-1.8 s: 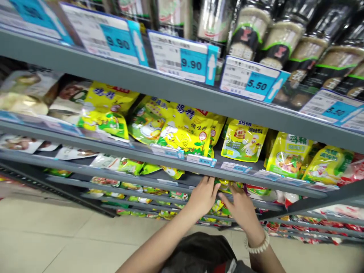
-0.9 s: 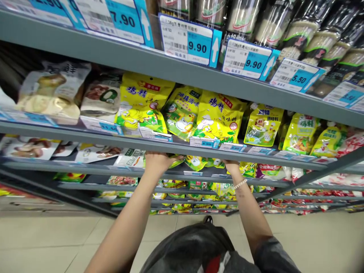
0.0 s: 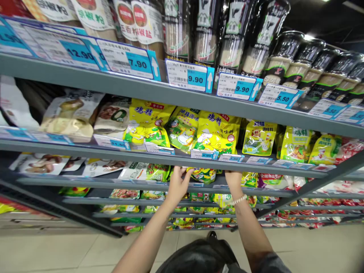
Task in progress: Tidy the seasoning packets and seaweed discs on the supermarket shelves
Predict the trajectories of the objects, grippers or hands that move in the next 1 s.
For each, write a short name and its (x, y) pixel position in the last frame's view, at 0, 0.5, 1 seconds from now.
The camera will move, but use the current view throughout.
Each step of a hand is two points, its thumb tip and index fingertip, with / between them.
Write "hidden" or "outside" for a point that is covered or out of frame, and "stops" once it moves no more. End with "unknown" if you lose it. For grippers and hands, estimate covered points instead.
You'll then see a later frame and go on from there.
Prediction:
green and yellow seasoning packet: (203, 175) (213, 177) (213, 176)
left hand: (192, 169)/(188, 166) (206, 171)/(204, 168) (204, 173)/(205, 169)
right hand: (222, 162)/(222, 160) (222, 168)/(224, 164) (221, 175)/(223, 175)

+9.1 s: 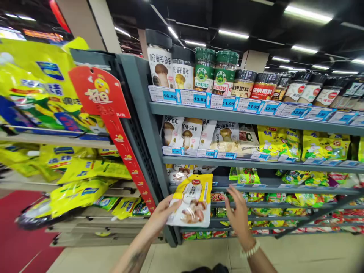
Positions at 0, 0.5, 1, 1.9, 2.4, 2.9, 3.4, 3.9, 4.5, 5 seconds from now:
yellow and white mushroom seasoning pouch: (192, 201) (183, 197) (196, 171) (190, 172) (181, 174) (178, 173) (193, 172) stops
white mushroom packet with tan top: hidden hidden (236, 177) (237, 213) (234, 213) (238, 207) (238, 188) (248, 153) (188, 128) (177, 129)
left hand: (183, 200)/(184, 199) (172, 202)/(174, 195) (190, 168)/(189, 166) (177, 181)/(173, 169) (207, 171)/(198, 165) (202, 170)/(193, 166) (230, 199)/(228, 203) (208, 182)/(208, 179) (183, 152)/(174, 139) (183, 152)/(178, 135)

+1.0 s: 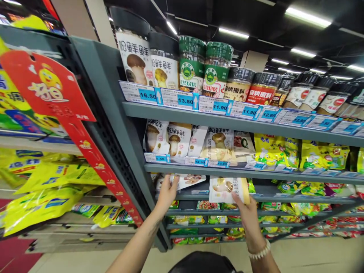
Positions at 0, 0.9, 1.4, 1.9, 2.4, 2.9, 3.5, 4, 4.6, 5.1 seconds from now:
yellow and white mushroom seasoning pouch: (185, 181) (177, 182) (168, 183) (164, 183) (178, 186) (178, 186) (178, 186) (178, 186) (178, 186) hidden
white mushroom packet with tan top: (229, 190) (228, 232) (225, 231) (229, 224) (229, 207) (242, 169) (171, 137) (158, 136) (157, 139) (168, 141)
left hand: (179, 176)/(178, 173) (163, 190)/(160, 176) (199, 178)/(190, 171) (193, 177)/(183, 173) (220, 218)/(218, 219) (195, 198)/(197, 191) (169, 160)/(159, 146) (168, 162)/(160, 143) (176, 152)/(159, 141) (219, 170)/(206, 150)
right hand: (232, 193)/(232, 191) (237, 234)/(236, 229) (234, 229)/(231, 228) (239, 222)/(236, 222) (238, 203)/(235, 199) (232, 181)/(233, 179) (177, 151)/(178, 151) (165, 144)/(173, 148) (229, 151)/(235, 151) (274, 150)/(281, 148)

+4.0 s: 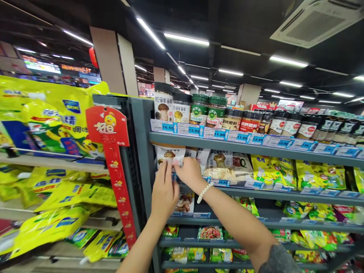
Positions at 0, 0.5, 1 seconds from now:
white mushroom packet with tan top: (170, 157) (169, 159) (178, 160)
left hand: (175, 180)/(171, 162) (183, 170)/(169, 161) (219, 187)/(207, 168)
right hand: (173, 164)/(179, 168) (228, 169)/(234, 170) (268, 168)/(274, 166)

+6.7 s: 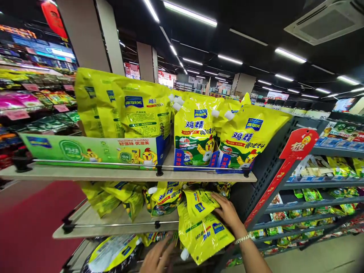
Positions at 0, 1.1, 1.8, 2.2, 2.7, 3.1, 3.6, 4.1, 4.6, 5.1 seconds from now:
yellow spouted chicken bouillon pouch: (205, 234) (200, 196) (203, 193) (198, 195) (192, 195) (192, 195) (192, 195) (192, 195) (192, 195) (197, 194)
yellow spouted chicken bouillon pouch: (165, 197) (165, 197) (165, 197) (166, 195) (171, 203) (168, 197) (170, 193) (169, 190) (167, 194) (167, 194)
yellow chicken bouillon pouch: (124, 193) (124, 193) (124, 193) (124, 193) (124, 193) (124, 193) (123, 191) (105, 193) (122, 193) (128, 194)
left hand: (170, 248)/(178, 237) (183, 203)/(182, 197) (191, 189)/(189, 189) (161, 193)/(145, 187) (147, 205)/(150, 197) (156, 193)/(161, 187) (138, 187)/(137, 183) (123, 202)/(130, 191) (126, 202)/(122, 194) (132, 201)/(124, 196)
right hand: (216, 207)/(210, 195) (231, 188)/(235, 186) (194, 208)/(213, 193) (196, 207)/(212, 193) (188, 208)/(192, 199) (185, 224)/(192, 208) (159, 203)/(162, 189) (156, 195)/(164, 183) (169, 209)/(182, 199) (182, 202)/(201, 187)

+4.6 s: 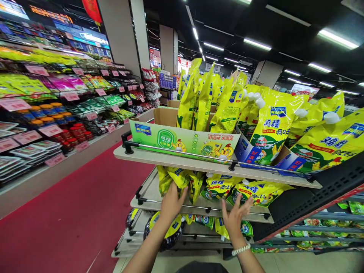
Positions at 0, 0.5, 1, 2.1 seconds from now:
left hand: (186, 187)/(180, 179) (187, 186)/(179, 180) (184, 190)/(178, 179) (155, 244)/(162, 239)
right hand: (224, 200)/(241, 193) (233, 195)/(250, 184) (207, 182)/(219, 173) (235, 242)/(237, 225)

